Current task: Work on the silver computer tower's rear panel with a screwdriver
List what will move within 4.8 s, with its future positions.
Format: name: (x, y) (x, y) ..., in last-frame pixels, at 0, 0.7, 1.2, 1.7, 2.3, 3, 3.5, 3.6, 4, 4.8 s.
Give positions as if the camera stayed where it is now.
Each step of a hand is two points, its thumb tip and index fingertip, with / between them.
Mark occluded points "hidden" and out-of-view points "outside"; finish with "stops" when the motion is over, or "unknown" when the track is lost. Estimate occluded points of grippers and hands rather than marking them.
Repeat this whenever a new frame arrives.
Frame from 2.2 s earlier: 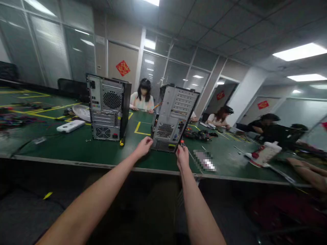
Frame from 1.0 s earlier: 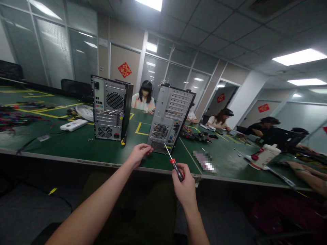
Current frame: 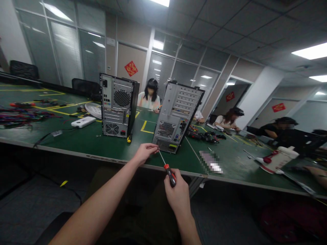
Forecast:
red and black screwdriver: (167, 167) (167, 167) (161, 165) (157, 162) (161, 164) (179, 150) stops
left hand: (160, 148)/(159, 147) (160, 151)/(159, 149) (158, 149)/(157, 147) (158, 147)/(154, 142) (159, 148)/(156, 143) (151, 131)/(153, 132) (160, 131)/(159, 132) unknown
right hand: (168, 176)/(168, 173) (169, 175)/(170, 171) (162, 178)/(160, 170) (156, 177)/(155, 166) (159, 171)/(161, 165) (174, 149)/(180, 152) stops

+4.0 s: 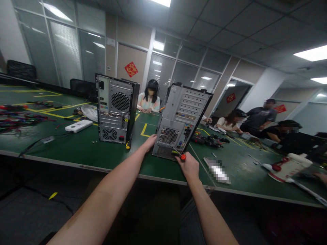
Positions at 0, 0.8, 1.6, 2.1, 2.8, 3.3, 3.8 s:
red and black screwdriver: (182, 157) (182, 158) (181, 159) (181, 160) (182, 160) (182, 162) (169, 170)
right hand: (177, 155)/(183, 159) (177, 156)/(182, 160) (178, 156)/(181, 160) (178, 157)/(181, 161) (179, 157)/(182, 161) (180, 165)/(181, 162) (170, 178)/(169, 171)

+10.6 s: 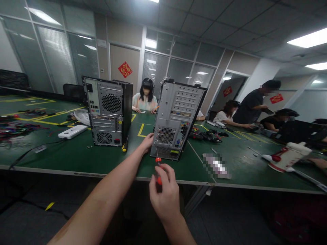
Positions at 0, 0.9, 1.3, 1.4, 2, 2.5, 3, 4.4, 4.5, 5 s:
left hand: (159, 134)/(158, 134) (159, 135)/(158, 134) (159, 135)/(158, 134) (158, 134)/(158, 134) (151, 135)/(152, 135) (141, 153)/(142, 147) (151, 151)/(151, 143) (153, 151)/(154, 144) stops
right hand: (155, 176)/(155, 167) (153, 185)/(156, 172) (156, 182)/(153, 171) (156, 184)/(154, 170) (156, 181)/(153, 171) (152, 180)/(153, 169) (154, 178)/(154, 168) (159, 178)/(153, 169) stops

